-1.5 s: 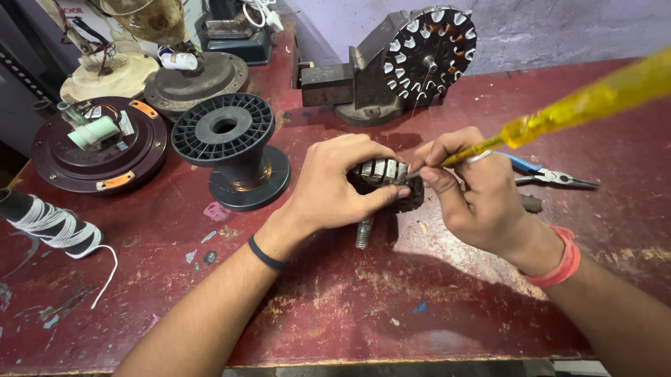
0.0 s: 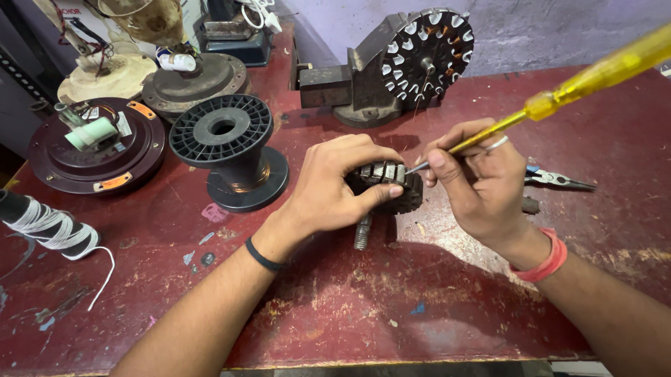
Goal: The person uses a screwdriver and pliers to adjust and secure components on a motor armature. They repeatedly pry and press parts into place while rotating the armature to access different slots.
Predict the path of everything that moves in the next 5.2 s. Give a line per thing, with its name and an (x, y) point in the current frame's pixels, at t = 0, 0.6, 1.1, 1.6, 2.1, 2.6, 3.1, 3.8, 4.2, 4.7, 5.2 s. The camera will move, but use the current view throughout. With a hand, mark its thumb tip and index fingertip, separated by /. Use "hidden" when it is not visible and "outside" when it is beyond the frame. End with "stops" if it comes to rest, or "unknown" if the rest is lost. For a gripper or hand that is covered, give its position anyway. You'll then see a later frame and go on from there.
yellow-handled screwdriver: (543, 106) (558, 110) (547, 133) (545, 117) (544, 105) (533, 98) (506, 86) (514, 85) (572, 132) (554, 143) (558, 146)
slotted metal motor armature with shaft: (386, 186) (388, 182) (389, 182) (395, 178) (386, 183) (391, 179) (390, 183) (391, 175) (392, 167) (390, 167) (390, 175)
left hand: (399, 192)/(396, 160) (404, 188)/(398, 152) (403, 187)/(392, 153) (398, 184)/(401, 143) (401, 192)/(396, 165) (404, 188)/(414, 136) (401, 191)/(393, 149) (399, 180)/(397, 146) (398, 174)/(389, 134) (404, 173)/(388, 130) (410, 182)/(390, 149)
right hand: (437, 156)/(445, 142) (457, 138)/(451, 136) (442, 149)/(441, 148) (451, 143)/(445, 147) (460, 131)/(449, 141) (444, 141)/(443, 148) (449, 136)/(443, 139) (439, 134)/(437, 138) (465, 144)/(462, 143) (447, 154)/(452, 149) (447, 156)/(450, 154)

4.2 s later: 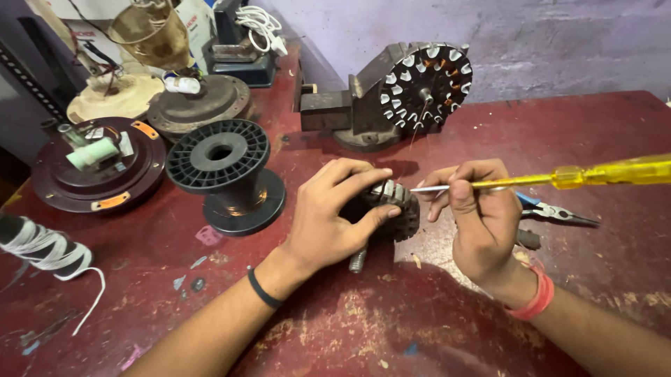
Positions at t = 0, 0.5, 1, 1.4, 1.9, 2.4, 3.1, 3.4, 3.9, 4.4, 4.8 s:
yellow-handled screwdriver: (564, 178) (547, 187) (550, 192) (549, 173) (533, 152) (510, 144) stops
left hand: (393, 210)/(385, 172) (400, 210)/(384, 167) (405, 219)/(386, 186) (395, 209)/(391, 174) (403, 221)/(395, 176) (405, 217)/(398, 184) (407, 223)/(398, 189) (406, 221)/(397, 190) (411, 227)/(400, 191) (407, 225)/(398, 191) (406, 224)/(397, 189)
right hand: (460, 183)/(458, 181) (442, 192)/(448, 186) (441, 195)/(445, 192) (447, 184)/(450, 181) (445, 178)/(431, 186) (444, 173)/(435, 182) (437, 178)/(432, 187) stops

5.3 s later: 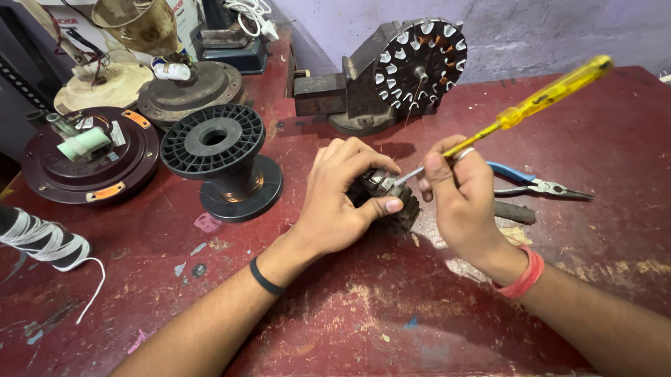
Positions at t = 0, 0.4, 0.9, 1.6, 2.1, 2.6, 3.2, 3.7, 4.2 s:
yellow-handled screwdriver: (508, 118) (507, 122) (510, 116) (499, 119) (498, 123) (507, 120) (528, 126) (527, 138) (530, 139)
slotted metal motor armature with shaft: (384, 197) (384, 198) (384, 197) (381, 192) (380, 194) (379, 192) (383, 187) (375, 183) (370, 190)
left hand: (403, 209)/(391, 173) (401, 211)/(392, 173) (401, 209)/(390, 171) (399, 201)/(385, 165) (397, 205)/(384, 167) (396, 202)/(383, 166) (396, 190)/(385, 150) (387, 182)/(374, 152) (382, 189)/(379, 161)
right hand: (430, 156)/(428, 164) (435, 153)/(431, 165) (435, 152)/(430, 164) (428, 158)/(424, 166) (427, 157)/(423, 168) (435, 153)/(431, 165) (441, 149)/(438, 154) (440, 154)/(433, 153) (436, 167)/(436, 163)

